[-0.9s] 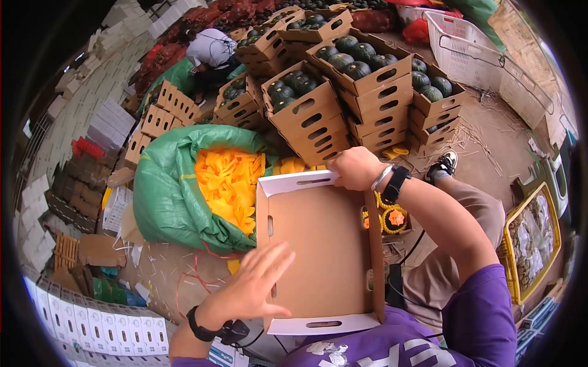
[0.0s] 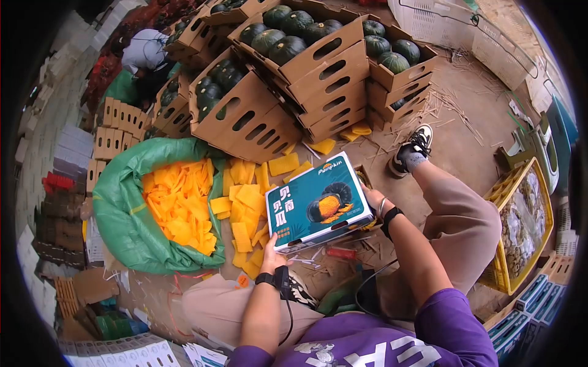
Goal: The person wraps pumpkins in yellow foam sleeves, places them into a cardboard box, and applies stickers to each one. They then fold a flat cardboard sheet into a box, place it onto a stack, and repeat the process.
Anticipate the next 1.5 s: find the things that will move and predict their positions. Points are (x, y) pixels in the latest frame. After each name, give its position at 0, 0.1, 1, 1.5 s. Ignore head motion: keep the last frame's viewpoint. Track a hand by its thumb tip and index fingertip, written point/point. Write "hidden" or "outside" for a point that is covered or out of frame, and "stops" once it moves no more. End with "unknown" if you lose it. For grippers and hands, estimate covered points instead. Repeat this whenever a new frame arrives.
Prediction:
teal printed pumpkin box lid: (318, 203) (321, 206) (332, 213) (331, 210)
left hand: (277, 232)/(286, 232) (281, 238)/(290, 238) (274, 231)/(271, 232) (289, 211)/(289, 218)
right hand: (363, 182)/(359, 196) (365, 189)/(365, 203) (372, 190)/(367, 185) (373, 188)/(368, 184)

